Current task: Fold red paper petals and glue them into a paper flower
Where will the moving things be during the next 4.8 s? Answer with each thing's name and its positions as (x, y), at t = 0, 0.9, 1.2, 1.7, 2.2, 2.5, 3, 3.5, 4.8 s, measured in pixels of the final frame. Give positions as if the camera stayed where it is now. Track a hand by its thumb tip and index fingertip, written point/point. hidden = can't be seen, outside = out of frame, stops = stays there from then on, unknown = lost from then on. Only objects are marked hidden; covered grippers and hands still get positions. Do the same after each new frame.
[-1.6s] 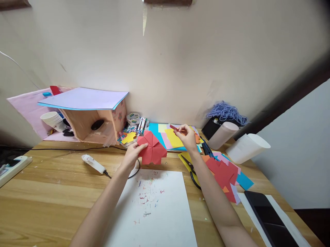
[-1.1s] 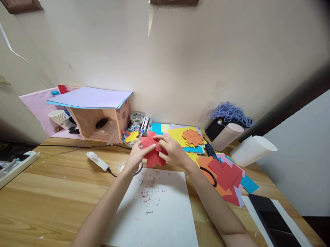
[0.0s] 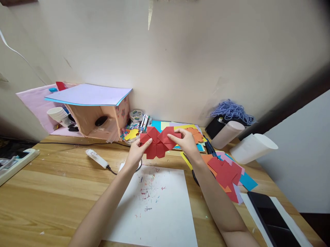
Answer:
red paper flower: (156, 143) (156, 144) (157, 145) (158, 149) (159, 150) (160, 149) (159, 150) (159, 150) (152, 146)
folded red paper petal: (168, 137) (167, 142) (168, 143) (169, 146) (169, 147) (169, 146) (168, 146) (168, 147) hidden
left hand: (152, 140)/(152, 138) (152, 139)/(153, 138) (153, 139)/(154, 139) (154, 142)/(155, 143) (156, 143)/(157, 145) (156, 143)/(157, 143) (155, 142)/(156, 144) (156, 144)/(155, 146) (151, 143)/(148, 141)
right hand: (170, 135)/(171, 135) (168, 140)/(170, 138) (167, 139)/(167, 137) (166, 141)/(166, 140) (166, 139)/(167, 140) (167, 138)/(167, 139) (167, 138)/(170, 141) (166, 139)/(169, 141) (157, 147)/(155, 148)

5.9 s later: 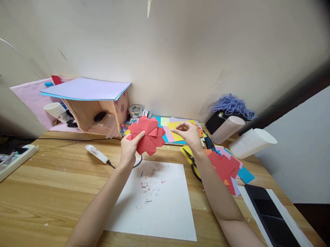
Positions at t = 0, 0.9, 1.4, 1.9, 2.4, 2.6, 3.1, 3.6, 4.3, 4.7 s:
red paper flower: (146, 135) (158, 146) (158, 146) (160, 147) (156, 142) (156, 141) (154, 141) (153, 142) (157, 139) (157, 140)
left hand: (144, 134)/(141, 130) (156, 142)/(151, 133) (156, 141)/(155, 143) (155, 139)/(158, 140) (154, 136)/(155, 134) (156, 136)/(155, 135) (152, 137)/(150, 138) (150, 136)/(148, 138) (146, 132)/(145, 134) (147, 133)/(144, 136)
right hand: (173, 129)/(178, 129) (165, 145)/(162, 143) (167, 135)/(161, 136) (165, 134)/(163, 127) (163, 140)/(161, 131) (166, 140)/(161, 132) (170, 136)/(163, 134) (160, 140)/(158, 136) (166, 132)/(162, 132) (165, 133)/(162, 132)

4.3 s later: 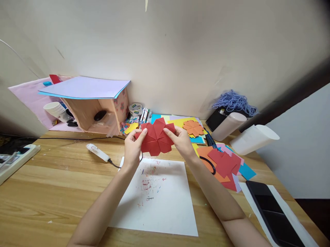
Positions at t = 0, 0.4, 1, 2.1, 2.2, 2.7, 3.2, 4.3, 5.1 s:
red paper flower: (157, 137) (158, 138) (158, 138) (157, 142) (156, 140) (156, 138) (142, 155) (78, 188) (84, 183)
white hot glue gun: (98, 152) (98, 152) (98, 152) (98, 152) (98, 152) (98, 152) (98, 152) (84, 159) (87, 162)
left hand: (146, 131)/(145, 133) (147, 131)/(144, 134) (149, 133)/(146, 137) (157, 142)/(154, 136) (155, 140)/(153, 135) (155, 139)/(152, 134) (142, 159)/(139, 155) (77, 203)/(79, 186) (84, 190)/(80, 190)
right hand: (166, 130)/(163, 130) (165, 130)/(162, 130) (165, 133)/(163, 132) (164, 138)/(162, 134) (165, 136)/(161, 131) (160, 140)/(157, 136) (158, 151)/(154, 144) (97, 163)/(98, 159) (103, 165)/(107, 166)

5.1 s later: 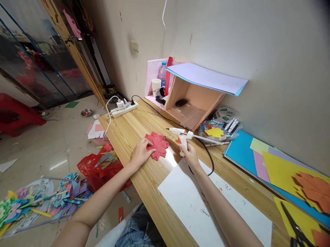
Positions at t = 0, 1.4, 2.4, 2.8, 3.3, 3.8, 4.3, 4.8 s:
red paper flower: (157, 145) (156, 147) (158, 145) (160, 146) (160, 146) (160, 148) (160, 142) (167, 144)
white hot glue gun: (181, 135) (180, 138) (169, 126) (186, 127) (196, 140) (203, 139) (203, 139) (198, 133)
left hand: (156, 150)/(153, 147) (149, 141)/(146, 138) (149, 145)/(147, 142) (153, 146)/(152, 143) (161, 139)/(160, 132) (163, 140)/(159, 136) (157, 137)/(154, 138) (161, 141)/(160, 140)
right hand: (180, 144)/(179, 146) (178, 145)/(176, 152) (167, 132)/(168, 136) (184, 136)/(183, 142) (193, 149)/(191, 156) (198, 147)/(191, 146) (198, 147)/(193, 150) (190, 138)/(186, 135)

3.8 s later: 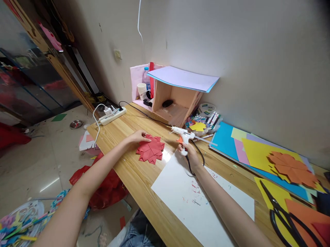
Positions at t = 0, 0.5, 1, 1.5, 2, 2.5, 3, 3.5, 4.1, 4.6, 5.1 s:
red paper flower: (151, 149) (150, 144) (156, 145) (154, 147) (154, 148) stops
white hot glue gun: (184, 135) (184, 135) (179, 130) (180, 131) (182, 133) (179, 140) (178, 141) (179, 141) (178, 140) (171, 143) (170, 142)
left hand: (152, 141)/(148, 138) (145, 139)/(144, 141) (150, 142)/(150, 142) (150, 142)/(147, 142) (156, 147)/(155, 146) (157, 146)/(155, 147) (159, 146)/(155, 147) (158, 146)/(156, 147) (155, 144)/(155, 146) stops
right hand: (184, 143)/(178, 144) (183, 144)/(180, 147) (175, 136)/(172, 134) (176, 137)/(173, 133) (181, 141)/(178, 142) (176, 149)/(177, 157) (176, 149)/(176, 158) (177, 148)/(178, 157) (177, 148)/(179, 157) (172, 149)/(171, 158) (172, 148)/(173, 156)

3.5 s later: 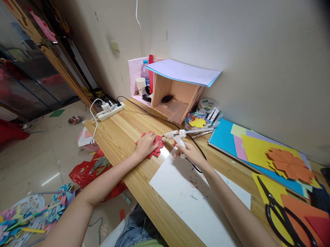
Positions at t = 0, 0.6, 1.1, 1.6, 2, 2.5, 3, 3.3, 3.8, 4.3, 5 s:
white hot glue gun: (178, 137) (177, 136) (169, 139) (169, 138) (169, 138) (170, 137) (171, 137) (172, 137) (173, 136) (175, 136) (178, 135)
left hand: (156, 142)/(154, 143) (153, 140)/(153, 142) (153, 138)/(152, 141) (153, 138)/(153, 141) (153, 138)/(153, 141) (153, 138)/(153, 141) (153, 138)/(153, 140) (154, 139)/(154, 140) (156, 140)/(154, 140) (156, 140)/(154, 141) (159, 150)/(155, 141)
right hand: (176, 144)/(176, 153) (176, 144)/(177, 153) (170, 145)/(169, 154) (170, 144)/(171, 152) (171, 145)/(173, 153) (171, 144)/(173, 152) (171, 144)/(171, 152) (172, 144)/(170, 149) (173, 144)/(170, 148) (175, 142)/(171, 147) (177, 140)/(173, 145)

